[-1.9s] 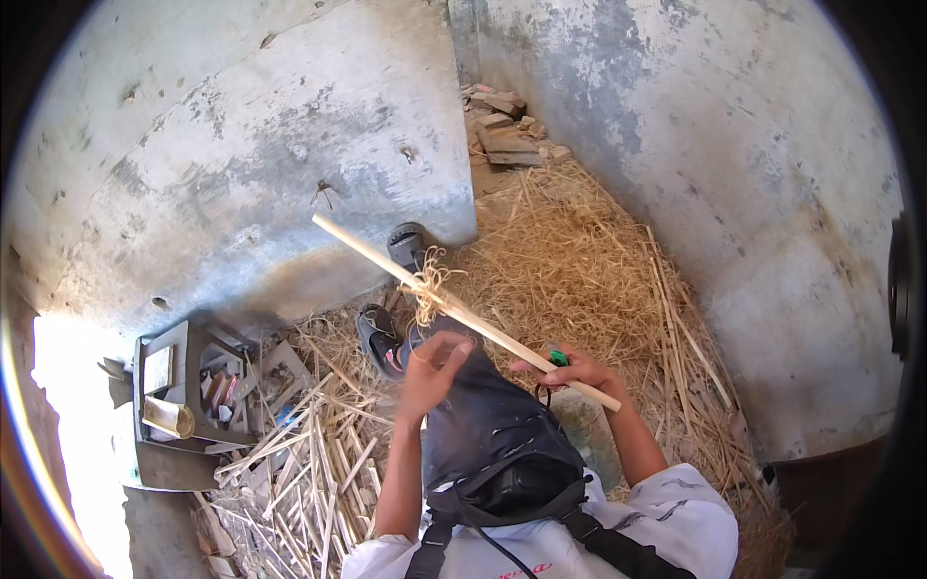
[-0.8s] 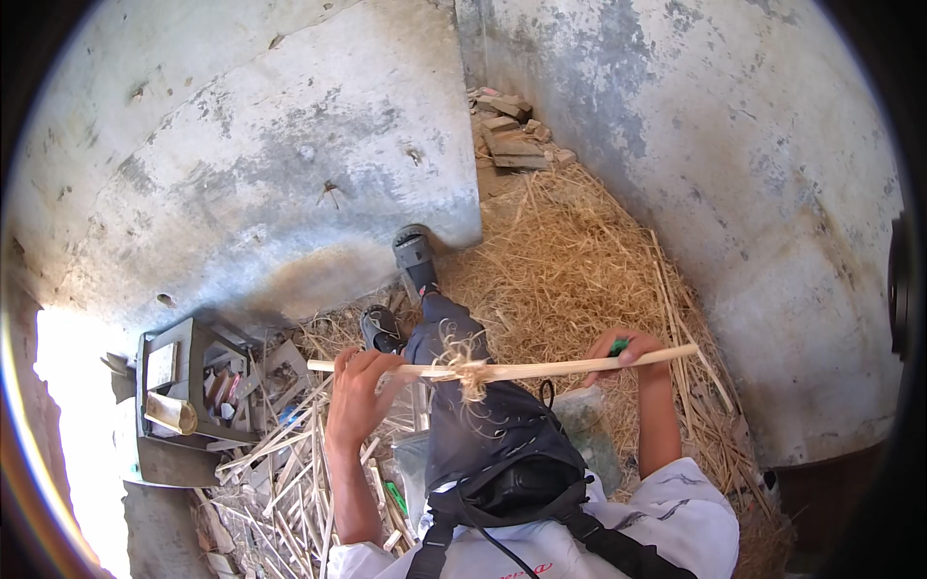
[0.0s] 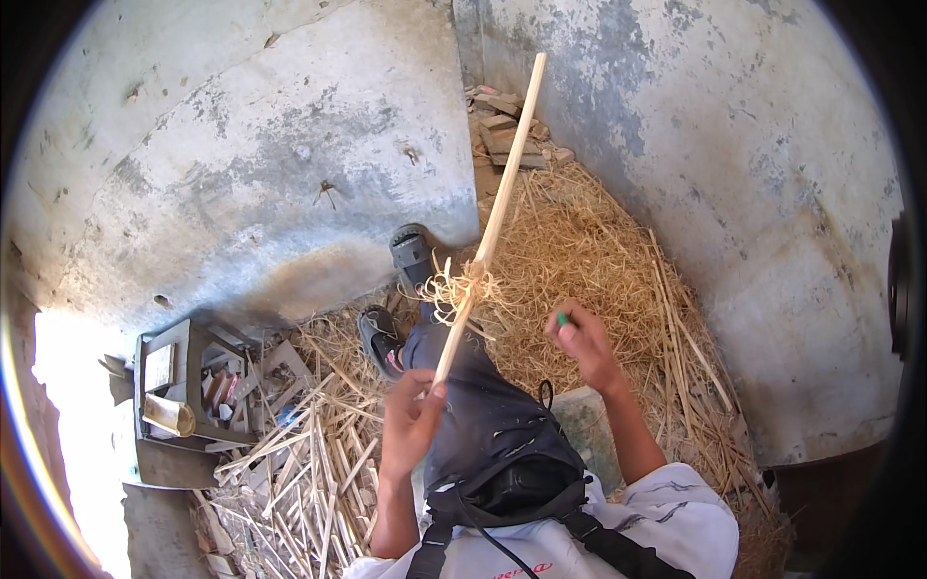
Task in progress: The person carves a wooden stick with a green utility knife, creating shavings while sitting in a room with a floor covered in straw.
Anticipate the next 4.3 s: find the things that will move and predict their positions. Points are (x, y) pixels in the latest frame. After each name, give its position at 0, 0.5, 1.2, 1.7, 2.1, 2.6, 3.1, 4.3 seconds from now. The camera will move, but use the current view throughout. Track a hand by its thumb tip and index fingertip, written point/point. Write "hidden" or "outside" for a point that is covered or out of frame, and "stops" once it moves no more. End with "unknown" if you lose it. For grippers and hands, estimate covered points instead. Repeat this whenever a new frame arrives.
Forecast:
wooden stick with curled shavings: (487, 246) (515, 246) (503, 250) (513, 265) (497, 260) (508, 264) (501, 267) (508, 278)
green utility knife: (563, 320) (498, 373) (501, 366) (526, 336) (495, 368) (509, 353) (504, 352) (526, 334)
left hand: (440, 388)/(439, 380) (459, 393)/(462, 386) (461, 394)/(467, 392) (462, 402)/(471, 406) (459, 393)/(465, 398) (465, 397)/(471, 404) (462, 395)/(465, 402) (466, 405)/(468, 407)
right hand: (560, 329)/(548, 332) (484, 387)/(488, 362) (485, 378)/(488, 353) (504, 345)/(507, 328) (481, 380)/(484, 356) (494, 362)/(498, 344) (488, 361)/(495, 341) (505, 343)/(510, 327)

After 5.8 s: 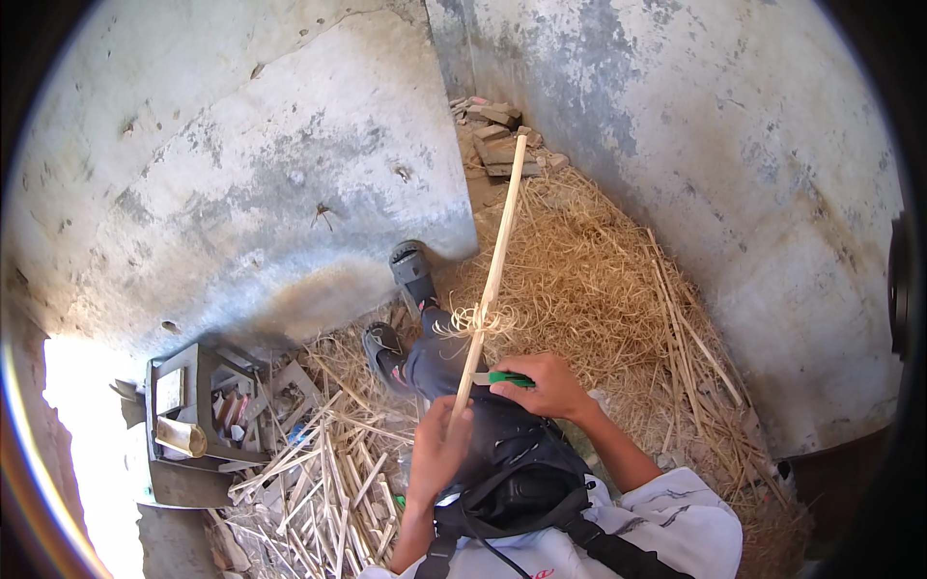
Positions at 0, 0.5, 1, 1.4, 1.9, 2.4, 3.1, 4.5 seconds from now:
wooden stick with curled shavings: (492, 287) (493, 290) (504, 294) (493, 288) (500, 292) (496, 287) (493, 286) (523, 309)
green utility knife: (507, 379) (498, 373) (526, 346) (496, 387) (522, 348) (501, 385) (499, 371) (531, 340)
left hand: (468, 412)/(470, 403) (469, 417)/(472, 413) (471, 420)/(476, 416) (467, 414)/(472, 412) (473, 425)/(475, 424) (471, 421)/(475, 408) (467, 418)/(461, 395) (464, 427)/(457, 405)
right hand: (494, 391)/(497, 378) (484, 382)/(489, 366) (504, 351)/(495, 355) (483, 399)/(487, 382) (504, 356)/(511, 351) (487, 400)/(493, 381) (483, 382)/(492, 368) (503, 359)/(501, 317)

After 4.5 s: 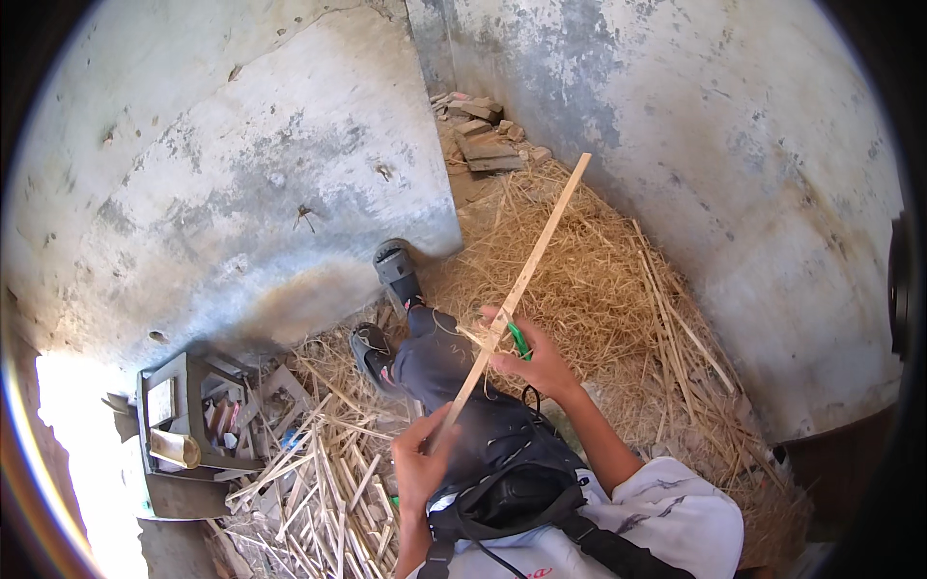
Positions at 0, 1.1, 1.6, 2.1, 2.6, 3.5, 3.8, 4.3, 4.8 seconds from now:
wooden stick with curled shavings: (510, 307) (536, 311) (485, 272) (536, 236) (565, 268) (700, 387) (714, 484) (671, 531) (666, 513)
green utility knife: (519, 339) (532, 347) (537, 352) (483, 371) (490, 382) (448, 340) (462, 339) (452, 338) (449, 338)
left hand: (455, 429)/(447, 407) (440, 433)/(434, 424) (457, 424)/(441, 424) (490, 403)/(464, 401) (485, 410)/(455, 413) (450, 373)/(447, 369) (462, 368)/(460, 366) (454, 368)/(451, 367) (453, 367)/(450, 368)
right hand: (491, 358)/(487, 316) (500, 362)/(497, 339) (539, 339)/(523, 330) (505, 384)/(496, 367) (597, 251)/(566, 242) (684, 404)/(683, 400) (706, 474)/(703, 473) (710, 499)/(709, 500) (706, 484)/(712, 487)

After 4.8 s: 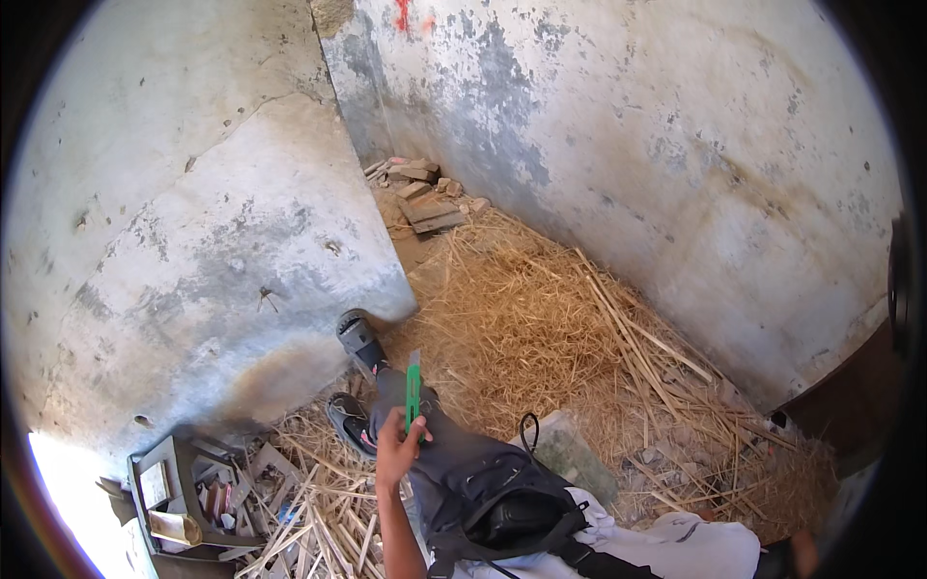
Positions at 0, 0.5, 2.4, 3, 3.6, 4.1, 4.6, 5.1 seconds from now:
wooden stick with curled shavings: (678, 508) (664, 377) (446, 318) (438, 320) (430, 320) (364, 337) (389, 312) (402, 328)
green utility knife: (413, 391) (404, 399) (423, 414) (470, 378) (463, 404) (466, 405) (416, 408) (427, 385)
left hand: (421, 417)/(419, 418) (413, 422)/(413, 424) (426, 444)/(420, 423) (438, 436)/(409, 420) (421, 437)/(413, 428) (386, 444)/(389, 443) (392, 434)/(398, 431) (400, 442)/(405, 444)
right hand: (710, 470)/(717, 470) (650, 407)/(662, 390) (425, 435)/(416, 416) (467, 378)/(453, 391) (464, 405)/(465, 395) (459, 414)/(459, 402) (413, 421)/(415, 403) (414, 395)/(418, 379)

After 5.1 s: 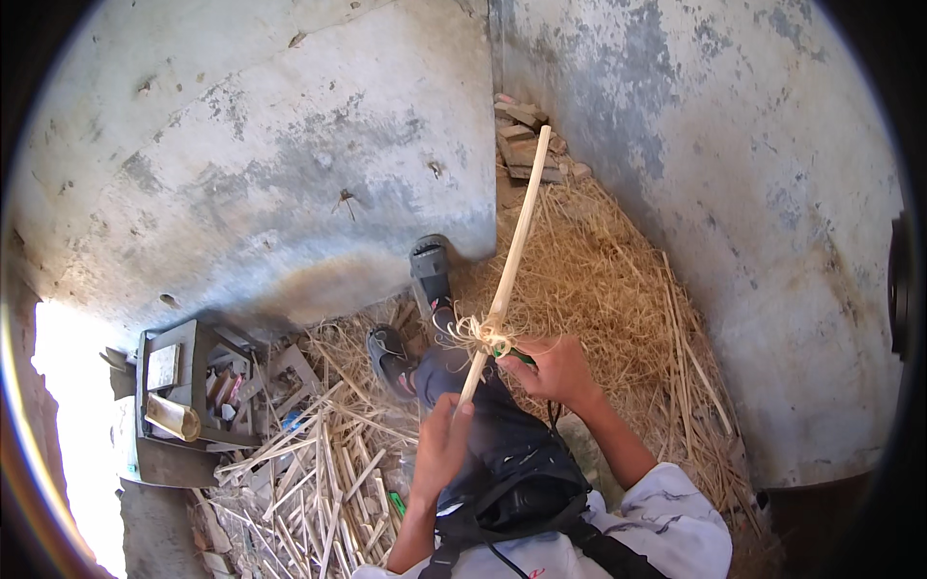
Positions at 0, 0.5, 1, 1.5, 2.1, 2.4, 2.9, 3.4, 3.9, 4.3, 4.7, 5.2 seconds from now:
wooden stick with curled shavings: (505, 285) (496, 280) (505, 287) (507, 301) (503, 305) (503, 297) (492, 306) (559, 342) (549, 336) (505, 353) (477, 382) (527, 346)
green utility knife: (514, 355) (501, 375) (498, 384) (524, 357) (518, 356) (523, 366) (591, 341) (591, 339) (628, 348) (592, 360) (573, 368) (621, 334)
left hand: (465, 405)/(468, 407) (463, 402)/(465, 406) (468, 404)/(470, 406) (471, 406)/(470, 409) (468, 409)/(474, 415) (469, 410)/(475, 413) (452, 424)/(449, 426) (462, 441)/(462, 431) (391, 417)/(387, 405) (466, 410)/(459, 376) (454, 396)/(457, 368) (376, 401)/(375, 385)
right hand: (499, 362)/(506, 344) (489, 384)/(499, 370) (489, 394)/(498, 379) (504, 363)/(509, 351) (499, 372)/(509, 364) (510, 376)/(514, 373) (572, 341)/(562, 329) (564, 337)/(559, 327) (619, 327)/(612, 327) (580, 341)/(572, 341) (559, 353)/(540, 351) (619, 309)/(601, 311)

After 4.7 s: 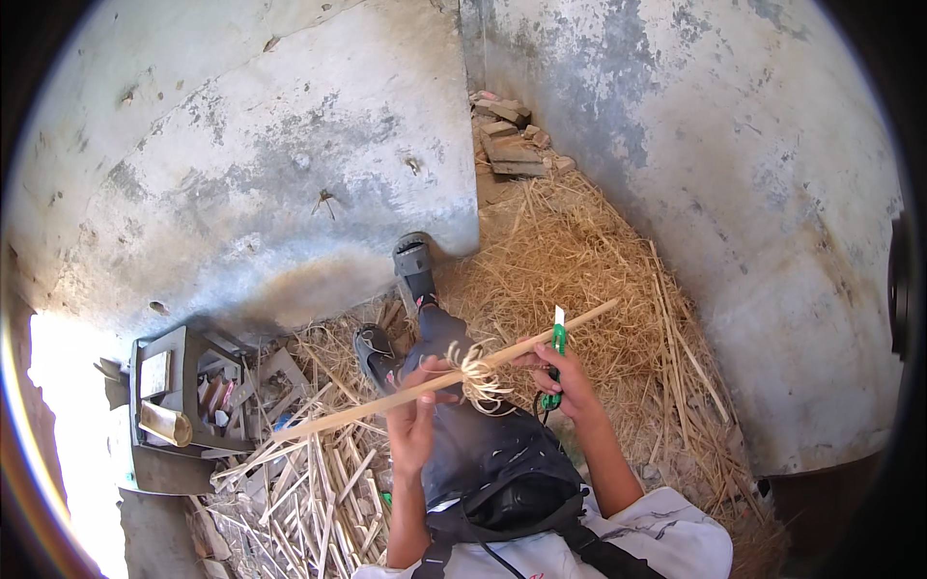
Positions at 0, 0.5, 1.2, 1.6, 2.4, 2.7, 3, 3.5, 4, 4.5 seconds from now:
wooden stick with curled shavings: (456, 376) (506, 338) (528, 293) (485, 253) (477, 233) (487, 235) (484, 233) (494, 238) (514, 266) (484, 253)
green utility knife: (556, 359) (605, 323) (600, 277) (555, 344) (474, 399) (477, 393) (475, 391) (484, 376) (545, 296) (506, 360)
left hand: (431, 391)/(434, 362) (353, 398)/(353, 382) (428, 411)/(423, 415) (448, 402)/(444, 413) (466, 407)/(449, 409) (442, 398)/(448, 411) (434, 394)/(447, 415) (443, 397)/(449, 419) (452, 410)/(454, 431) (451, 414)/(462, 411)
right hand: (541, 345)/(522, 344) (601, 297)/(584, 301) (589, 251)/(578, 244) (539, 352)/(543, 326) (466, 410)/(468, 388) (465, 405)/(470, 383) (464, 403)/(471, 382) (476, 386)/(482, 365) (506, 322)/(514, 304) (483, 368)/(483, 346)

